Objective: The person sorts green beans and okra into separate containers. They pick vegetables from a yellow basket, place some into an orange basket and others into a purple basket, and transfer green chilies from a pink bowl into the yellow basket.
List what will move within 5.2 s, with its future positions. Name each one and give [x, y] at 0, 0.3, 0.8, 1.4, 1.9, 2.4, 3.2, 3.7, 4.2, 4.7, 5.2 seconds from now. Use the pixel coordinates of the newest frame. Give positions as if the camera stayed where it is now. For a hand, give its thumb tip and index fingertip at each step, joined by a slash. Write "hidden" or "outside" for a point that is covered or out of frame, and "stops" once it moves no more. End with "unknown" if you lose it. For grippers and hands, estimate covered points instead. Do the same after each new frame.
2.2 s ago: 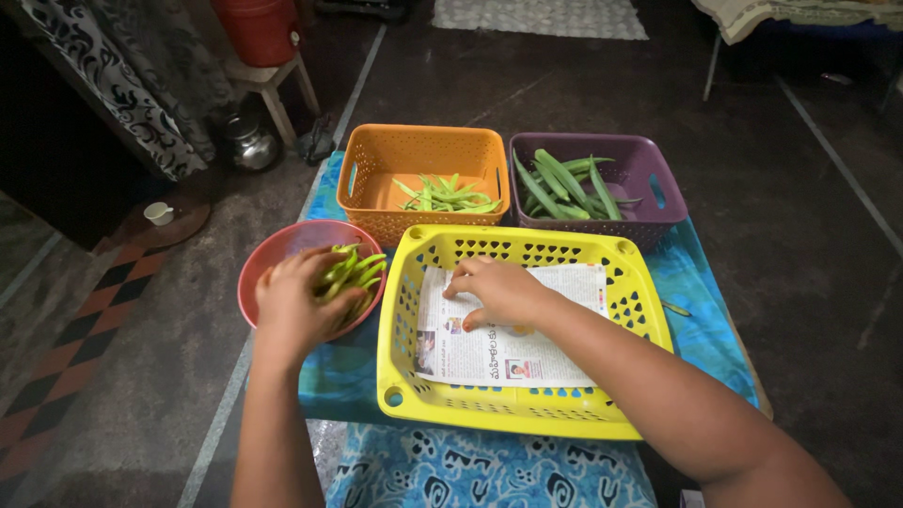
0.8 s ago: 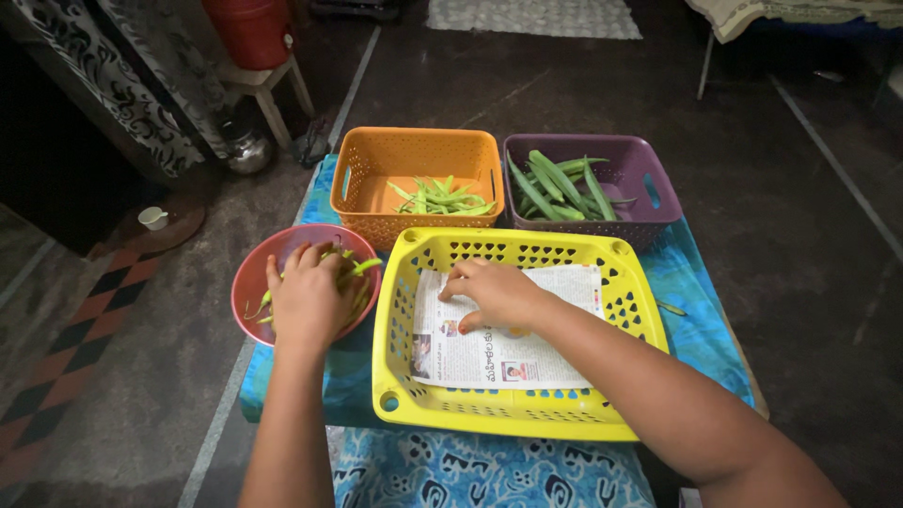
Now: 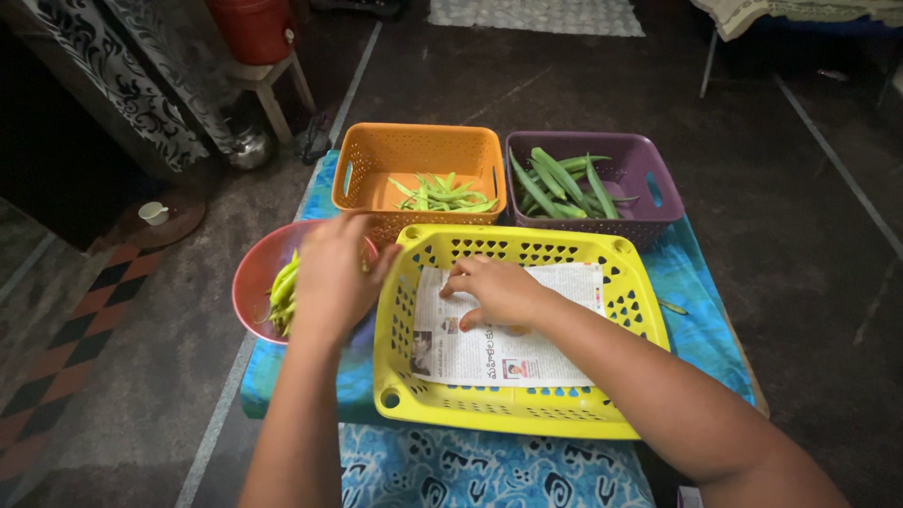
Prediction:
left hand: [400, 252]/[375, 225] [454, 293]/[448, 275] [447, 344]/[449, 279] [424, 285]/[416, 240] [441, 243]/[411, 192] [417, 212]/[400, 180] [402, 191]/[406, 152] [403, 192]/[416, 163] stops
right hand: [465, 335]/[443, 297] [462, 332]/[453, 293] [468, 330]/[455, 296] [476, 254]/[468, 236] [467, 215]/[453, 187] [432, 183]/[427, 166] [430, 178]/[422, 165] [542, 171]/[555, 143] [613, 186]/[626, 169] [596, 190]/[611, 163] [612, 174]/[609, 151]

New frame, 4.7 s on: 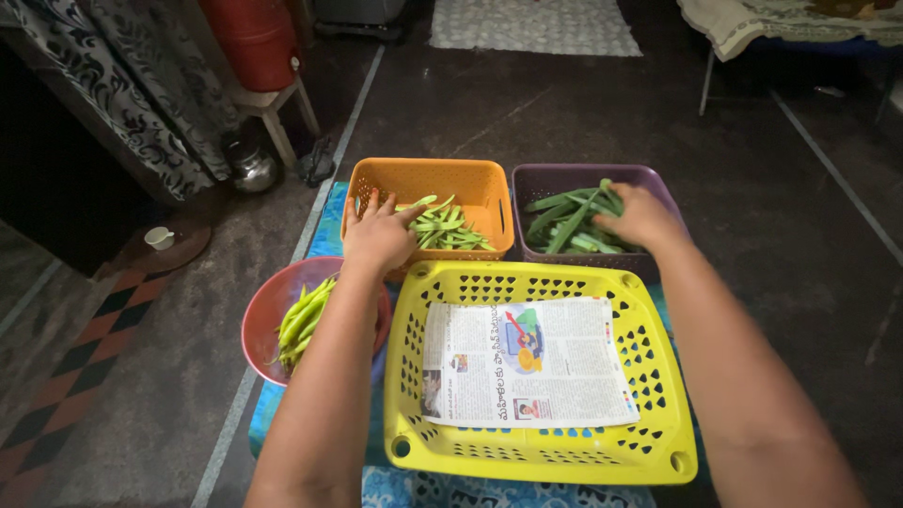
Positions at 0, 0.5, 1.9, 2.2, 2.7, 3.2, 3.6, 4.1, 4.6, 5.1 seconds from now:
long okra pod: hidden hidden hidden hidden hidden hidden hidden [568, 174] [590, 161] [556, 217]
right hand: [602, 223]/[616, 195] [618, 208]/[614, 184] [614, 226]/[627, 197] [614, 218]/[622, 192] [554, 218]/[546, 204] [574, 223]/[531, 187] [583, 191]/[561, 162] [594, 201]/[584, 156] [589, 179]/[609, 178] [560, 235]/[558, 208]

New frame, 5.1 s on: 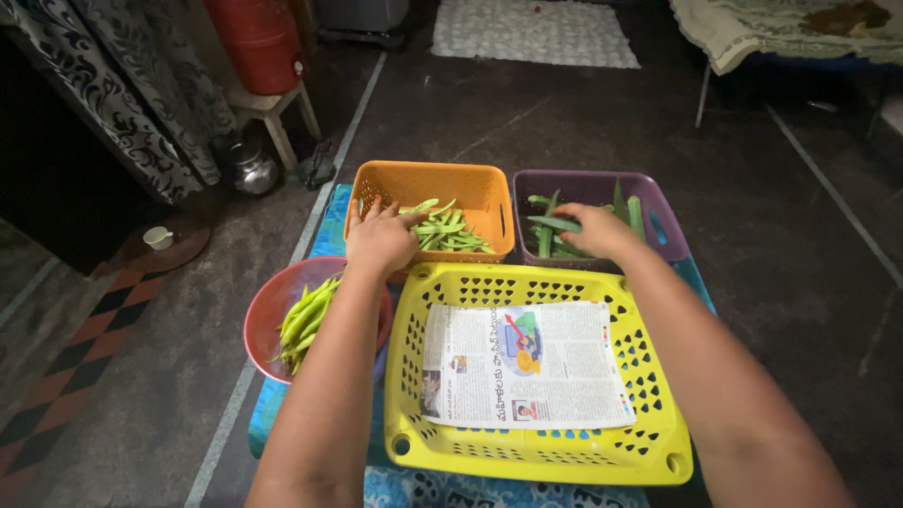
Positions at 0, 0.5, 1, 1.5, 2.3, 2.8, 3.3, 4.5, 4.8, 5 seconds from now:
long okra pod: [556, 223] [560, 204] [561, 206] [561, 206] hidden hidden hidden hidden hidden hidden
green okra pod: hidden hidden hidden hidden hidden hidden [597, 208] [612, 185] [573, 196] [569, 207]
right hand: [560, 240]/[558, 214] [590, 218]/[567, 191] [616, 200]/[600, 192] [593, 219]/[594, 207] [581, 233]/[573, 219] [615, 209]/[606, 198] [628, 220]/[614, 197] [616, 207]/[608, 195] [592, 229]/[564, 204] [599, 222]/[574, 198]

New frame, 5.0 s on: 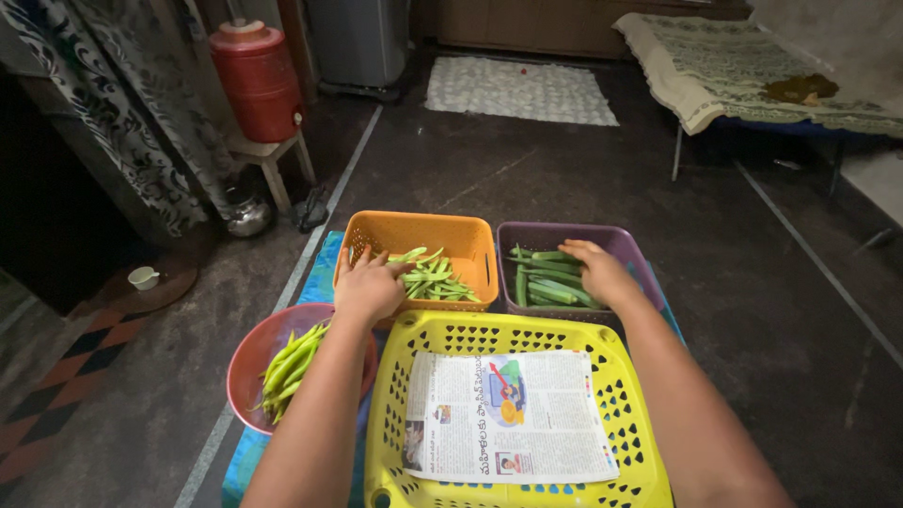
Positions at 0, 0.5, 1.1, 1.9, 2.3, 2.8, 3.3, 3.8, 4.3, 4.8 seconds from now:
left hand: [398, 279]/[412, 261] [397, 279]/[411, 261] [398, 277]/[412, 260] [399, 278]/[414, 257] [401, 278]/[414, 258] [400, 279]/[414, 259] [398, 276]/[413, 259] [400, 270]/[402, 251] [454, 299]/[445, 297] [454, 302]/[443, 300]
right hand: [583, 271]/[559, 247] [569, 282]/[565, 265] [574, 273]/[570, 261] [557, 304]/[564, 281] [562, 299]/[564, 281] [564, 290]/[565, 285] [561, 285]/[561, 282] [548, 254]/[550, 251] [477, 300]/[478, 300] [476, 306]/[481, 305]

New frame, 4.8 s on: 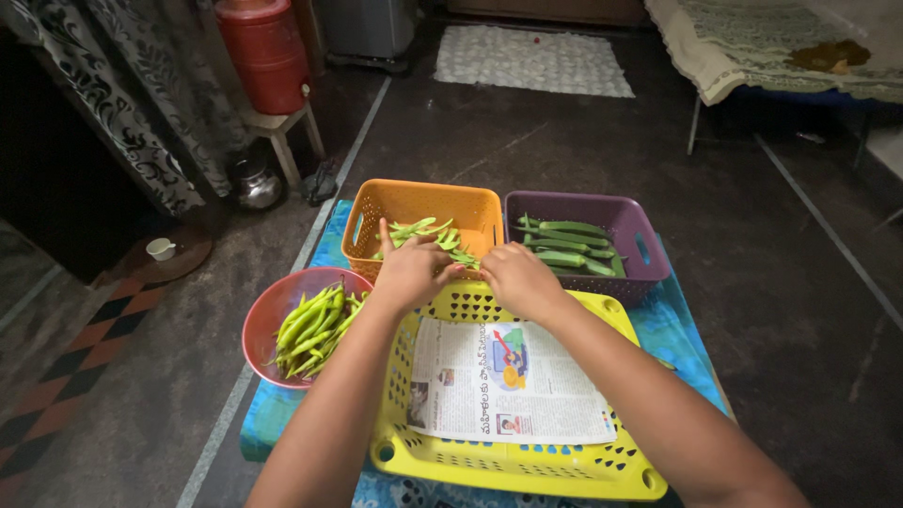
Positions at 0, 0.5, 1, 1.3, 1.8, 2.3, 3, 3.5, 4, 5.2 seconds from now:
pink plastic bowl: [310, 327] [310, 327] [310, 327] [310, 327] [310, 327] [310, 327] [280, 305] [452, 325] [488, 330] [412, 307]
pile of green chilies: [315, 332] [315, 332] [315, 332] [350, 330] [349, 321] [326, 334] [293, 309] [452, 323] [504, 364] [515, 387]
left hand: [461, 269]/[451, 268] [459, 278]/[454, 259] [456, 298]/[445, 250] [365, 313]/[347, 280] [368, 352]/[337, 285] [266, 313]/[243, 290] [221, 322]/[198, 275] [399, 315]/[416, 256] [462, 337]/[500, 291] [356, 304]/[346, 255]
right hand: [483, 273]/[488, 273] [486, 286]/[480, 264] [491, 308]/[484, 260] [505, 322]/[496, 268] [513, 328]/[506, 278] [531, 325]/[524, 277] [535, 318]/[529, 275] [519, 345]/[512, 316] [536, 358]/[519, 330] [542, 351]/[529, 329]

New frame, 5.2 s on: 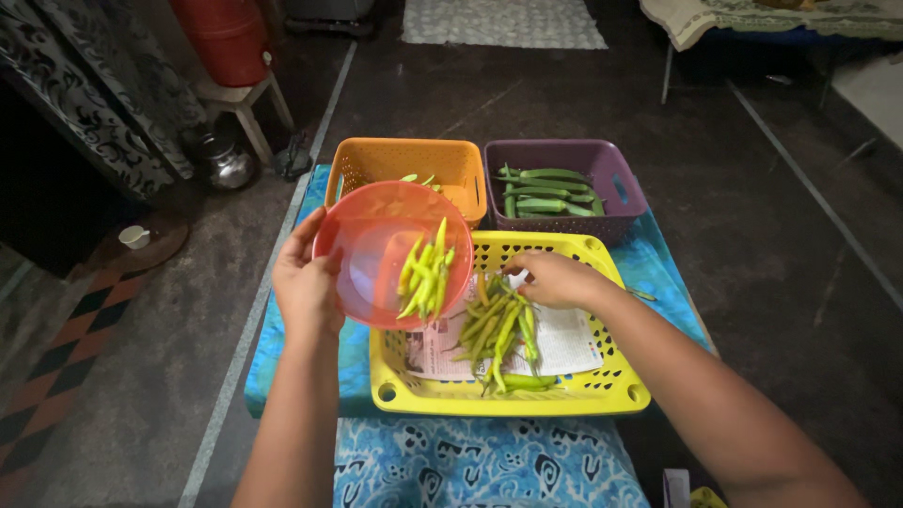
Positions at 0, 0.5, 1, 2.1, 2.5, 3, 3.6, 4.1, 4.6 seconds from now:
pink plastic bowl: [392, 255] [473, 264] [417, 243] [302, 301] stops
single green chili: hidden hidden hidden [518, 263] [499, 259] [504, 261] hidden hidden hidden
left hand: [338, 257]/[323, 210] [427, 282]/[463, 245] [358, 263]/[363, 209] [334, 268]/[329, 234] [485, 264]/[478, 261] [481, 262]/[478, 268] [457, 269]/[457, 264] [479, 269]/[475, 261] [470, 235]/[463, 241]
right hand: [522, 291]/[508, 273] [530, 295]/[520, 277] [529, 280]/[518, 264] [511, 272]/[510, 255] [490, 268]/[494, 252] [492, 267]/[492, 255] [509, 251]/[505, 247] [496, 258]/[496, 256] [475, 261]/[482, 245]

